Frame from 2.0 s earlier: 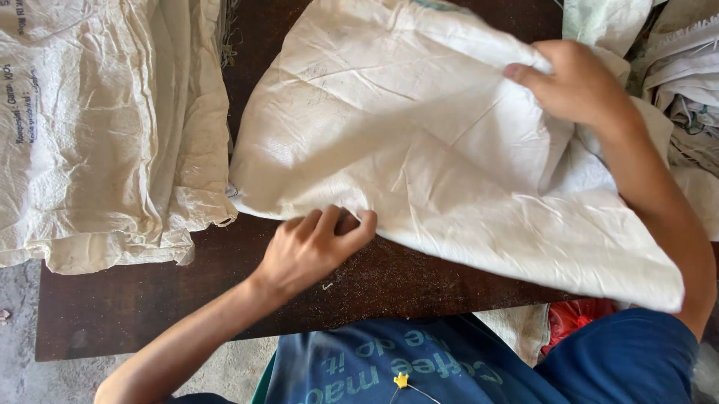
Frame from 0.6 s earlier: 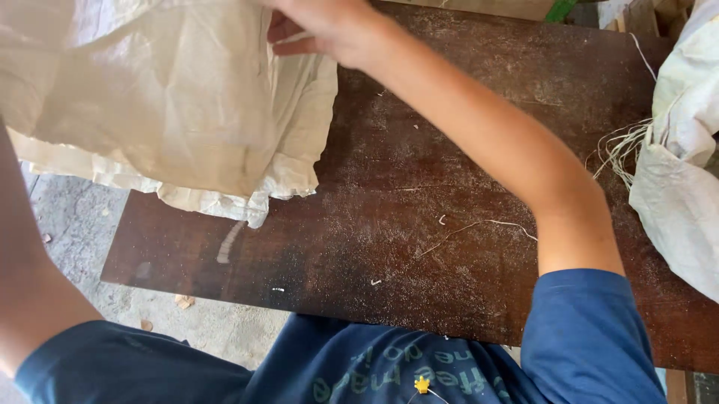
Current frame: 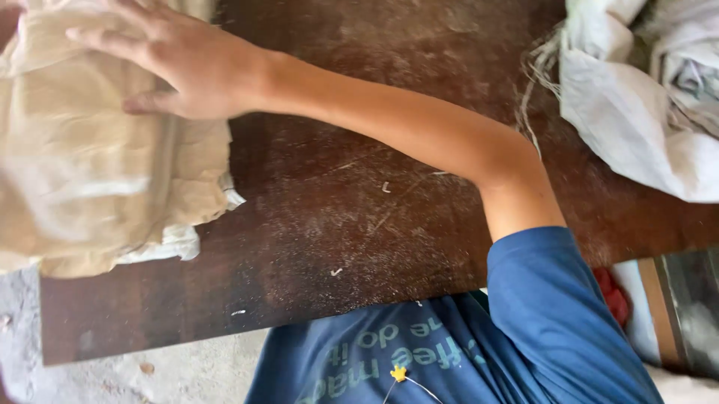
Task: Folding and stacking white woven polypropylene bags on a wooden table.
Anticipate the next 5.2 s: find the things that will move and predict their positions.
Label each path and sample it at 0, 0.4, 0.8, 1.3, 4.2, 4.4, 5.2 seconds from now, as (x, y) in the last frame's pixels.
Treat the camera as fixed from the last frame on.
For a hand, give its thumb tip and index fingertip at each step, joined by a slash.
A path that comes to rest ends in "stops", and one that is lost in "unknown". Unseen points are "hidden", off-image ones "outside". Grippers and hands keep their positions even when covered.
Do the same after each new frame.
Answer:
plain white woven bag: (90, 140) (126, 156) (126, 156) (126, 156) (45, 131) (52, 110) (55, 91)
right hand: (149, 107)/(103, 36) (411, 131)/(408, 73) (408, 156)/(409, 108) (408, 163)/(403, 123) (95, 24)/outside (84, 24)/(103, 5) outside

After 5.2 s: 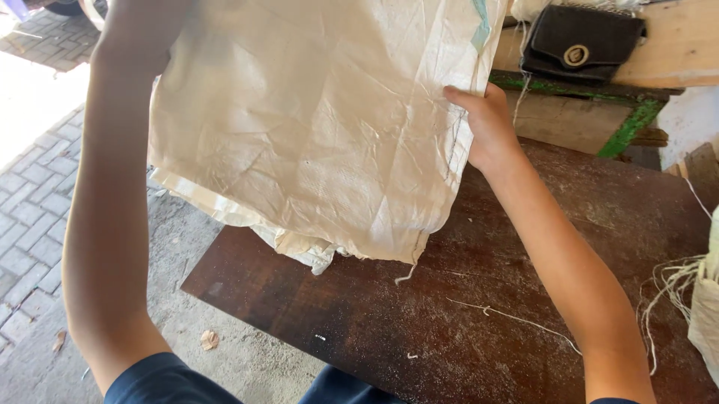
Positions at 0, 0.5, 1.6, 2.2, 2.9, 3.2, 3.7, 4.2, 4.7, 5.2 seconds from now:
plain white woven bag: (320, 118) (448, 133) (506, 220) (504, 226) (508, 234) (507, 231) (521, 179) (503, 184) (497, 193) (494, 192)
right hand: (448, 91)/(443, 82) (581, 112)/(580, 88) (595, 232)/(614, 207) (615, 241)/(618, 208) (602, 243)/(590, 223) (592, 251)/(580, 240) (588, 237)/(613, 218) (542, 260)/(566, 234) (515, 329)/(495, 287) (530, 275)/(505, 251)

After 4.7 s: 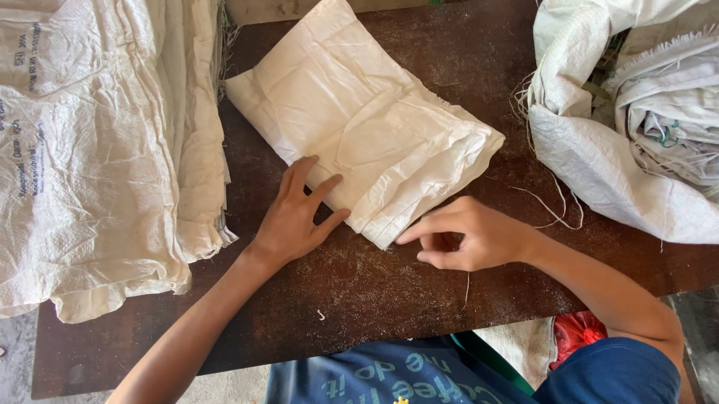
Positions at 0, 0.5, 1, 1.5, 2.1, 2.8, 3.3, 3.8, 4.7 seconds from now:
plain white woven bag: (362, 123) (359, 122) (379, 126) (380, 119) (393, 143) (378, 153) (383, 160) (378, 149) (376, 163)
left hand: (341, 208)/(333, 172) (341, 211)/(339, 181) (345, 244)/(362, 213) (330, 229)/(349, 205) (346, 244)/(363, 219) (349, 225)/(350, 213) (351, 241)/(371, 222) (337, 229)/(354, 200) (349, 229)/(347, 202)
right hand: (427, 261)/(395, 228) (426, 195)/(393, 183) (408, 208)/(391, 198) (417, 201)/(407, 188) (410, 219)/(416, 215) (401, 245)/(399, 198) (408, 241)/(402, 219) (406, 264)/(398, 223) (413, 216)/(393, 194)

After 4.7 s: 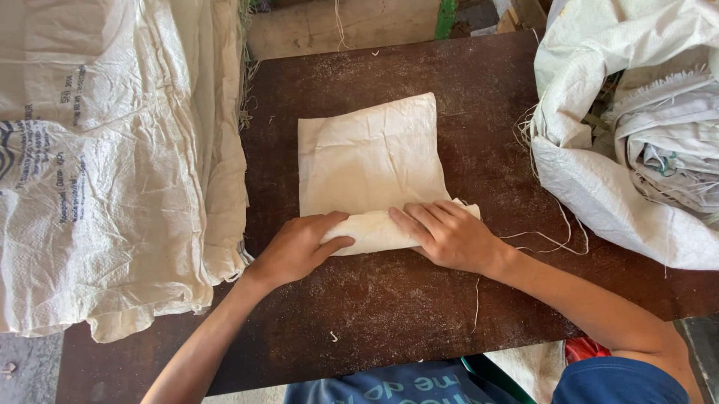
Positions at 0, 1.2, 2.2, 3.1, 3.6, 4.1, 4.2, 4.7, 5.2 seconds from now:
plain white woven bag: (376, 180) (370, 192) (375, 210) (390, 229) (380, 224) (386, 222) (389, 224) (394, 214) (635, 209)
left hand: (351, 243)/(349, 217) (353, 254)/(357, 221) (354, 258)/(351, 216) (363, 266)/(370, 222) (361, 247)/(352, 214) (362, 260)/(368, 202) (367, 258)/(370, 200) (366, 244)/(366, 188) (495, 155)/(488, 127)
right hand: (412, 230)/(393, 209) (406, 246)/(400, 208) (403, 256)/(400, 219) (414, 247)/(405, 225) (402, 259)/(400, 200) (410, 246)/(403, 218) (411, 249)/(404, 218) (427, 248)/(420, 193) (637, 288)/(683, 241)

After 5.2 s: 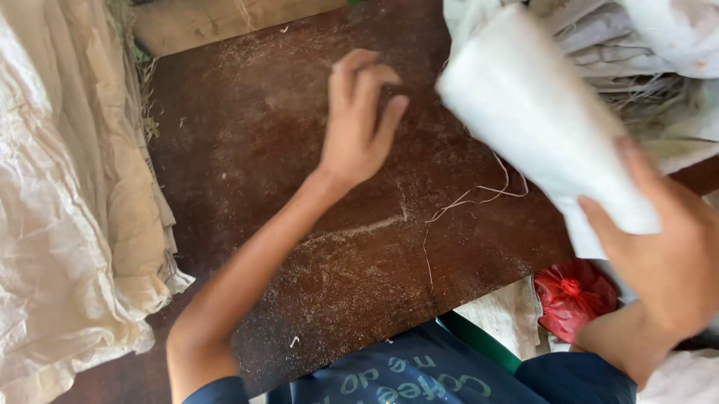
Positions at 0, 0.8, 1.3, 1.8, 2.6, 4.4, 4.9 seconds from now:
plain white woven bag: (545, 129) (539, 50) hidden hidden hidden hidden hidden
white woven bag with blue logo: (51, 213) (51, 213) (51, 213) (51, 213) (51, 213) outside outside
left hand: (406, 106)/(392, 78) (472, 68)/outside (475, 85)/(504, 12) (428, 80)/(474, 12) (338, 77)/(312, 24) unknown
right hand: (561, 206)/(590, 150) (557, 68)/(581, 14) (489, 23)/(501, 7) (482, 14)/(492, 7) (355, 106)/(379, 89) (53, 180)/(18, 151) (66, 124)/(103, 80)

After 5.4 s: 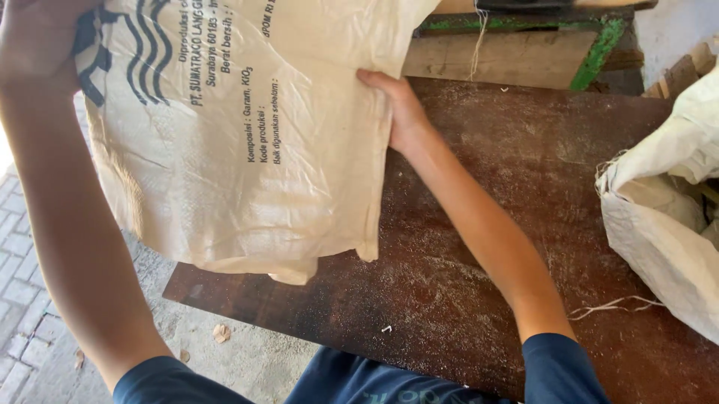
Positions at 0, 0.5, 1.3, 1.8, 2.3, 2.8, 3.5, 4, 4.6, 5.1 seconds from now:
white woven bag with blue logo: (242, 107) (486, 168) (495, 208) (496, 208) (497, 214) (502, 219) (512, 150) (508, 153) (506, 176) (496, 173)
right hand: (363, 72)/(353, 72) (620, 104)/(622, 78) (554, 193)/(608, 134) (578, 195)/(592, 155) (620, 224)/(593, 199) (599, 213)/(589, 206) (594, 197)/(598, 194) (632, 209)/(616, 209) (574, 271)/(585, 290) (551, 227)/(506, 220)

